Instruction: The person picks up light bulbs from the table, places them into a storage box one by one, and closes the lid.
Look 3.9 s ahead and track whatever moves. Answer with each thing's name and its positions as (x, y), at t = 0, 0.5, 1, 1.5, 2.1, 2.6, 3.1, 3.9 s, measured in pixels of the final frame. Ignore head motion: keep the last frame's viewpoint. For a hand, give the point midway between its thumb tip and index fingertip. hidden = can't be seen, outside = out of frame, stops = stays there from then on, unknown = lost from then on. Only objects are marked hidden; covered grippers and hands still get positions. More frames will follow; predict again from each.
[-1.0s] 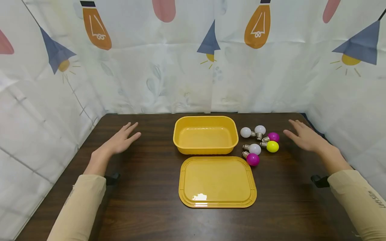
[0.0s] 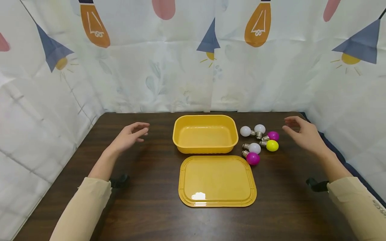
left hand: (141, 127) (149, 128) (157, 129) (163, 131) (166, 130) stops
right hand: (281, 124) (276, 126) (270, 132) (265, 140) (258, 149) (252, 155) (249, 158) (248, 160)

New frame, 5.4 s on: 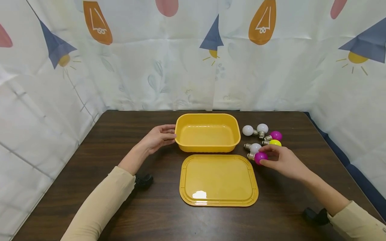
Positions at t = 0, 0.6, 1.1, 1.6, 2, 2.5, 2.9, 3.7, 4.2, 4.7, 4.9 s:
magenta light bulb: (259, 158) (258, 154) (256, 148) (249, 142) (243, 140) (238, 134) (236, 130) (229, 127) (225, 125) (221, 124) (219, 124)
right hand: (255, 158) (254, 153) (253, 148) (245, 142) (240, 138) (235, 133) (232, 129) (225, 125) (221, 124) (217, 123) (216, 122)

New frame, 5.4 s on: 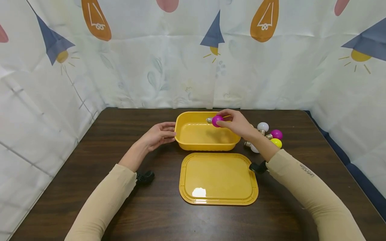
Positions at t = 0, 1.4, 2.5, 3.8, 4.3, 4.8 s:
magenta light bulb: (215, 121) (206, 121) (198, 122) (193, 125) stops
right hand: (211, 120) (201, 119) (193, 121) (186, 124) stops

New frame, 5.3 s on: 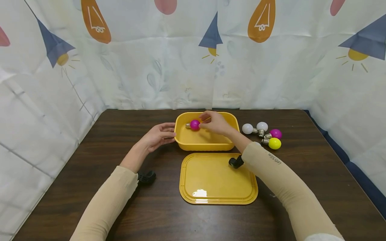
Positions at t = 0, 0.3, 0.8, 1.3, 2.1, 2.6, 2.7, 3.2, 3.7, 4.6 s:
right hand: (193, 122) (195, 122) (200, 123) (209, 123) (227, 126) (242, 130) (244, 131) (250, 134) (251, 140) (249, 147)

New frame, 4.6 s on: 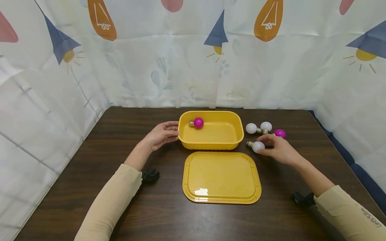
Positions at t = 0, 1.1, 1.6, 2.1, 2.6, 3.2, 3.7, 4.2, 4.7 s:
white light bulb: (256, 147) (259, 133) (254, 127) (248, 123) (238, 122) (229, 124) (222, 124) (213, 124) (209, 125)
right hand: (253, 147) (256, 133) (252, 127) (245, 122) (234, 122) (226, 124) (218, 124) (209, 124) (205, 124)

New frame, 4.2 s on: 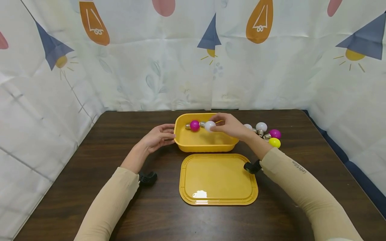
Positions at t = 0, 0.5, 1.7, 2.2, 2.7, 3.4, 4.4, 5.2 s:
white light bulb: (208, 126) (204, 126) (197, 131) stops
right hand: (204, 125) (200, 126) (193, 131) (192, 133) (193, 132) (198, 131) (213, 129) (230, 130)

